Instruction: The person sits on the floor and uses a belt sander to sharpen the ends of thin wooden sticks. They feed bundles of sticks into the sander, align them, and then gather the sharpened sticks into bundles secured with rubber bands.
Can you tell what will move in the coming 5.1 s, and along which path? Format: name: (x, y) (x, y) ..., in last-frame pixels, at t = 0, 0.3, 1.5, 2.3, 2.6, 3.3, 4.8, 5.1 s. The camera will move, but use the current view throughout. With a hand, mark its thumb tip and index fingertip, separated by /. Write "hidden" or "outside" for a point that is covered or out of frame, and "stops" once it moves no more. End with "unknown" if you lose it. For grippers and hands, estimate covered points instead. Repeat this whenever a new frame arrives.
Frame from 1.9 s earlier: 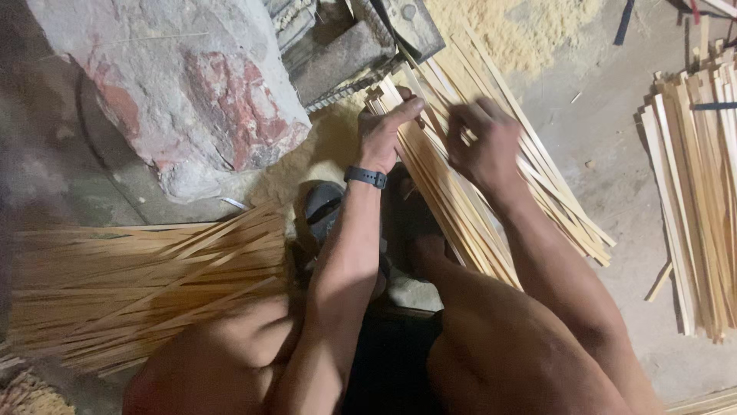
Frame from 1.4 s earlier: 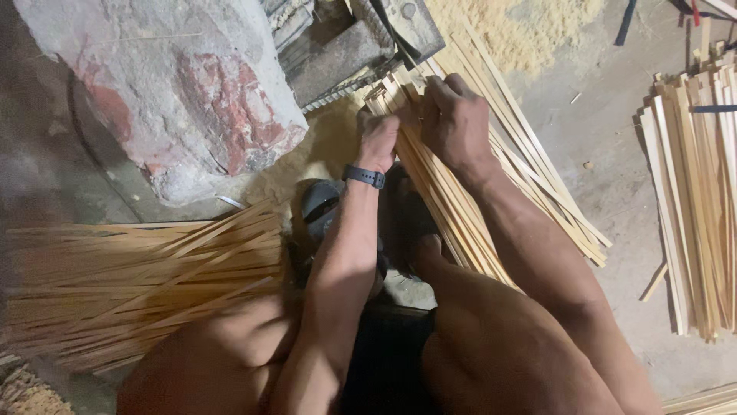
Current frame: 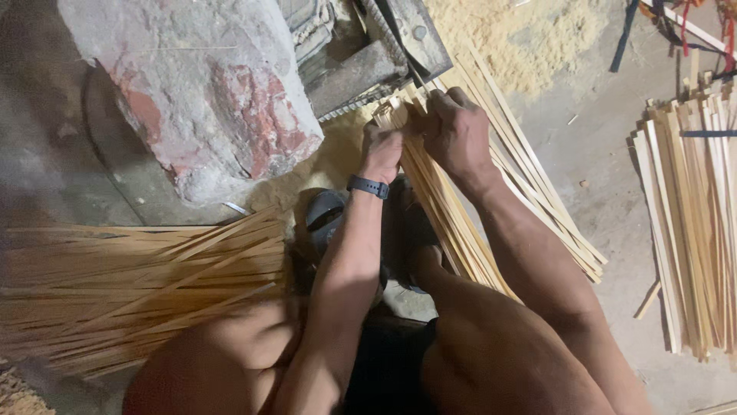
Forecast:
left hand: (417, 124)/(414, 123) (425, 125)/(423, 111) (418, 122)/(420, 120) (422, 126)/(418, 127) (427, 125)/(423, 120) (421, 129)/(421, 123) (427, 120)/(431, 108) (409, 129)/(406, 134)
right hand: (434, 111)/(433, 112) (460, 148)/(458, 141) (445, 121)/(442, 122) (442, 115)/(437, 107) (457, 127)/(450, 118) (463, 143)/(464, 136) (455, 153)/(456, 144) (427, 110)/(433, 119)

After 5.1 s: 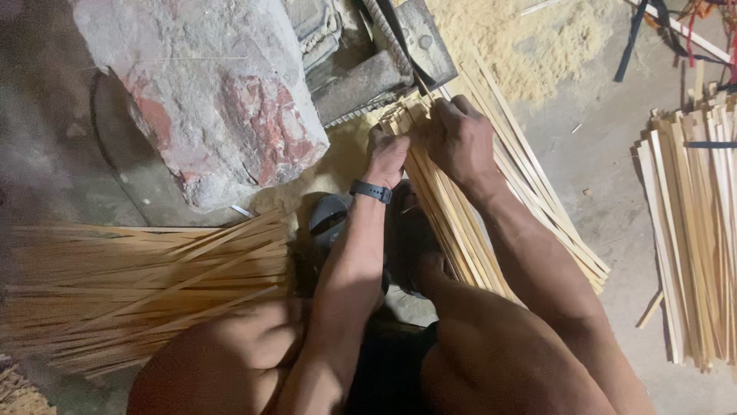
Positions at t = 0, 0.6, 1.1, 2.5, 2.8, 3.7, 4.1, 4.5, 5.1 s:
thin wooden stick: hidden hidden hidden hidden hidden hidden (502, 195) (562, 174) (562, 174)
left hand: (413, 134)/(410, 138) (428, 129)/(430, 115) (424, 126)/(421, 127) (427, 128)/(425, 122) (429, 133)/(428, 114) (417, 133)/(414, 125) (430, 130)/(429, 125) (426, 122)/(427, 118) (432, 124)/(427, 120)
right hand: (431, 116)/(437, 125) (472, 157)/(467, 152) (455, 127)/(448, 120) (455, 134)/(452, 131) (458, 146)/(458, 154) (437, 121)/(438, 113) (458, 163)/(462, 147) (463, 135)/(459, 137) (466, 145)/(467, 136)

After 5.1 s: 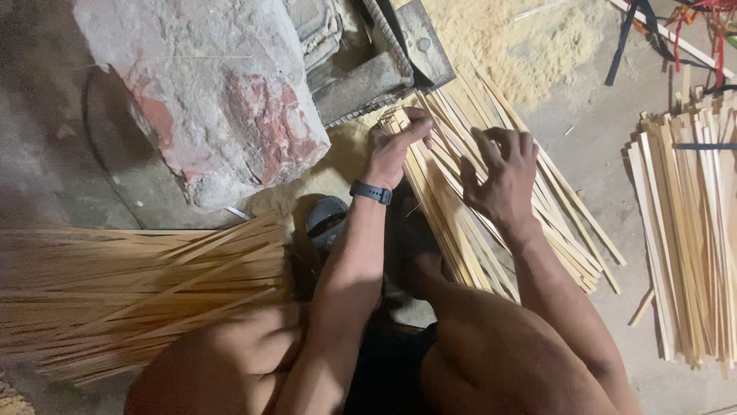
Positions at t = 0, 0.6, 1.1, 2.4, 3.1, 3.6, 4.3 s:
left hand: (428, 126)/(423, 122) (423, 131)/(421, 126) (418, 136)/(424, 124) (425, 121)/(418, 115) (421, 131)/(420, 128) (418, 124)/(420, 120) (429, 135)/(428, 126)
right hand: (463, 146)/(464, 138) (453, 132)/(451, 131) (442, 125)/(440, 124) (459, 144)/(460, 137) (450, 136)/(449, 133) (465, 148)/(462, 146) (454, 168)/(454, 153)

